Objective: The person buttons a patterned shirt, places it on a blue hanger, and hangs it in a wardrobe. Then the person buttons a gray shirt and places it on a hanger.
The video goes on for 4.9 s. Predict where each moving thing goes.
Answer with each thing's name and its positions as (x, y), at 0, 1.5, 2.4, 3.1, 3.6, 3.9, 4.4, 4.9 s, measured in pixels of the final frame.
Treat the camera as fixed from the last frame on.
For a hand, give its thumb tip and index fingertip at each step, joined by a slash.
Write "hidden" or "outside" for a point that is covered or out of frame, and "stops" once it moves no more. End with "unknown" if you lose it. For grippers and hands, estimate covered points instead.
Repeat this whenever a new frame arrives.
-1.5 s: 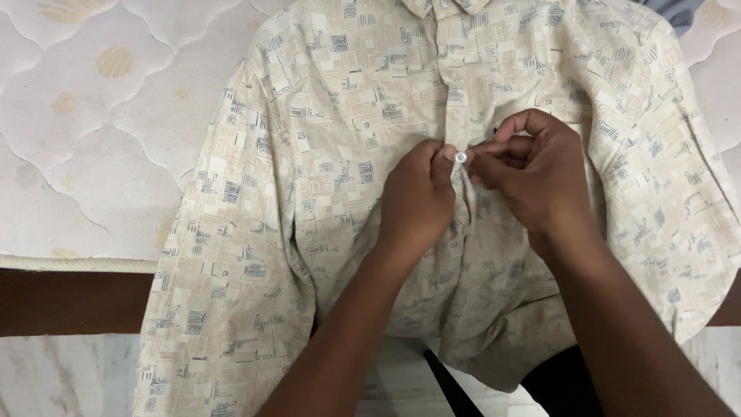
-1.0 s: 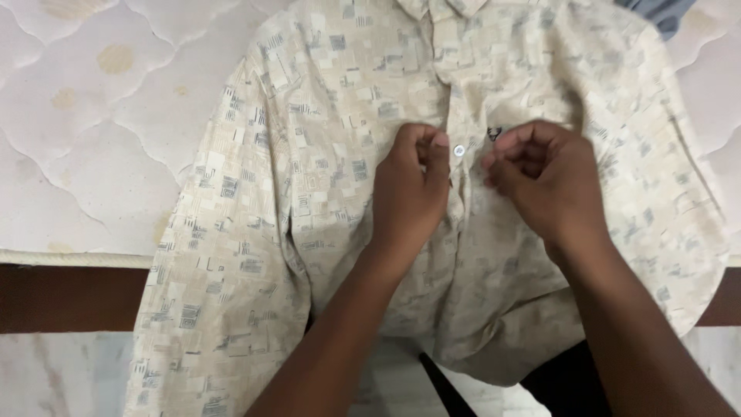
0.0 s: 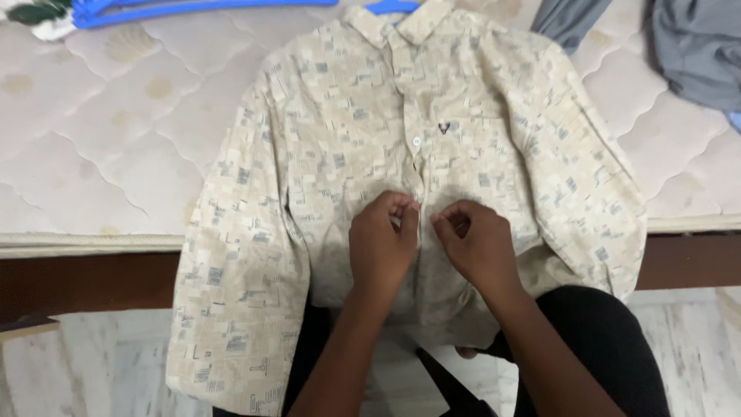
left hand: (415, 204)/(411, 204) (425, 217)/(423, 219) (436, 222)/(433, 225) (436, 224)/(434, 226) (449, 223)/(435, 227) (434, 220)/(433, 221) stops
right hand: (435, 219)/(446, 220) (444, 226)/(458, 219) (459, 224)/(468, 219) (447, 234)/(447, 228) (449, 235)/(442, 231) (449, 236)/(443, 228) (448, 234)/(442, 229) (444, 226)/(445, 229)

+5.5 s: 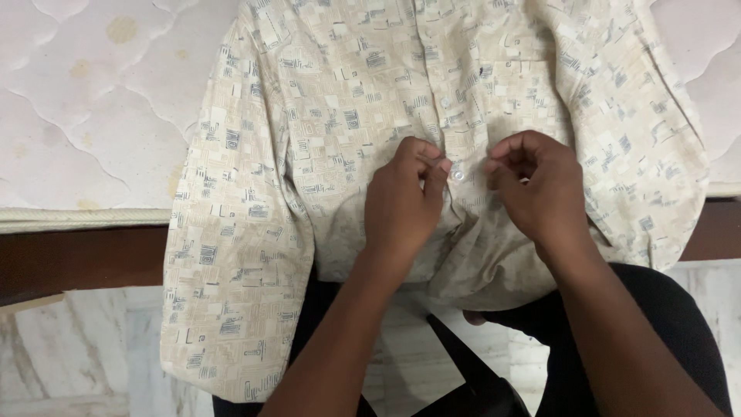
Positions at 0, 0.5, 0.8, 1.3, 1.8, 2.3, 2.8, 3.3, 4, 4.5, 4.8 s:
cream patterned shirt: (442, 119) (436, 120) (434, 124) (438, 120) (438, 121) (437, 116) (432, 127) (443, 135) stops
left hand: (449, 159)/(435, 156) (435, 210)/(429, 226) (442, 234)/(431, 240) (437, 221)/(434, 220) (429, 218)/(425, 220) (431, 213)/(427, 220) (445, 241)/(439, 243) (450, 252)/(443, 249) (449, 237)/(441, 238) (459, 251)/(454, 251) (463, 256)/(459, 258)
right hand: (487, 164)/(491, 159) (461, 229)/(463, 220) (452, 239)/(455, 231) (446, 222)/(453, 216) (438, 215)/(445, 215) (439, 214)/(445, 217) (457, 239)/(463, 234) (490, 254)/(493, 245) (483, 260)/(491, 249) (483, 258)/(486, 251) (478, 258)/(478, 257)

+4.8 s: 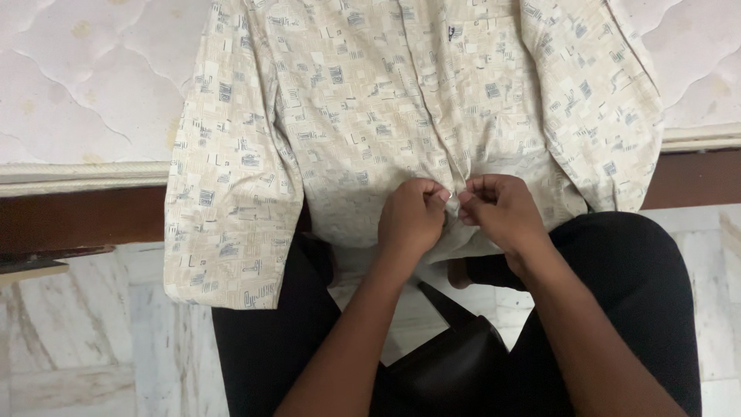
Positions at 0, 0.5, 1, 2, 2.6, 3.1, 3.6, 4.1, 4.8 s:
left hand: (445, 193)/(442, 197) (446, 192)/(443, 196) (445, 191)/(442, 194) (448, 191)/(443, 195) (446, 180)/(442, 186) (433, 188)/(432, 190) (447, 211)/(434, 209) (445, 220)/(440, 219) (445, 236)/(439, 235)
right hand: (459, 196)/(459, 196) (459, 196)/(460, 195) (466, 202)/(454, 194) (453, 194)/(450, 196) (446, 212)/(456, 204) (468, 199)/(471, 187) (473, 206)/(476, 198) (467, 215)/(468, 206) (467, 213)/(468, 205)

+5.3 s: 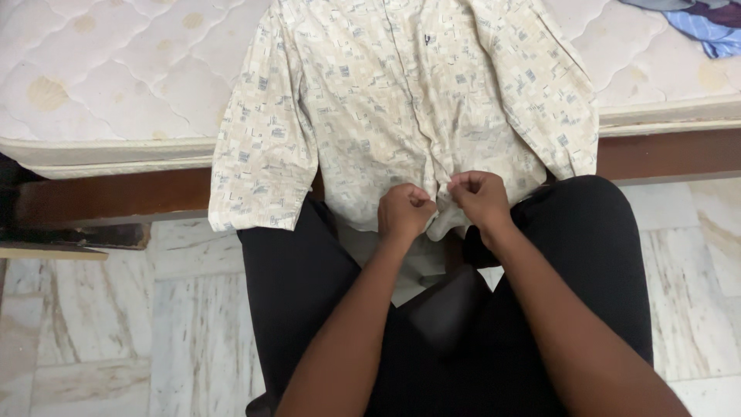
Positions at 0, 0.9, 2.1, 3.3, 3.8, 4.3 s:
right hand: (450, 186)/(451, 186) (446, 194)/(449, 188) (446, 201)/(457, 195) (450, 203)/(440, 198) (447, 201)/(437, 197) (444, 200)/(443, 202)

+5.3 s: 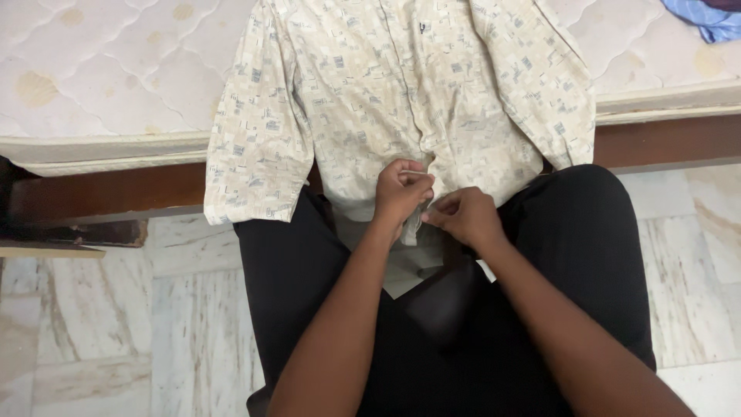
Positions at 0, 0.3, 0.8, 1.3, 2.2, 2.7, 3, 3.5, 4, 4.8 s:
left hand: (432, 178)/(424, 168) (426, 181)/(423, 172) (429, 224)/(414, 212) (433, 203)/(415, 206) (432, 222)/(415, 223) (434, 209)/(412, 210) (430, 213)/(419, 206) (428, 217)/(421, 207) (426, 211)/(425, 203) (427, 207)/(427, 199)
right hand: (427, 216)/(440, 212) (435, 199)/(447, 201) (448, 202)/(452, 204) (439, 200)/(438, 211) (435, 218)/(442, 213) (432, 208)/(439, 210) (429, 210)/(436, 209) (434, 209)/(439, 206) stops

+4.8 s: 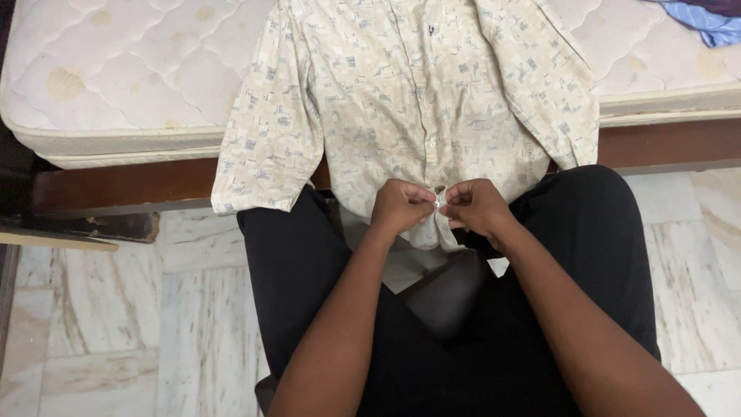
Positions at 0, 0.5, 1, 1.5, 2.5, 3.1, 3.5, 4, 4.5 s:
cream patterned shirt: (413, 70) (413, 69) (413, 69) (414, 69) (420, 73) (413, 87) (412, 88) outside outside
left hand: (433, 207)/(433, 199) (433, 205)/(433, 198) (437, 202)/(435, 190) (437, 202)/(429, 191) (437, 185)/(424, 182) outside outside outside outside
right hand: (441, 210)/(445, 207) (444, 210)/(442, 207) (446, 207)/(445, 207) (445, 206)/(447, 208) (446, 185)/(444, 182) (452, 66)/(453, 63) (463, 51)/(466, 42) outside outside

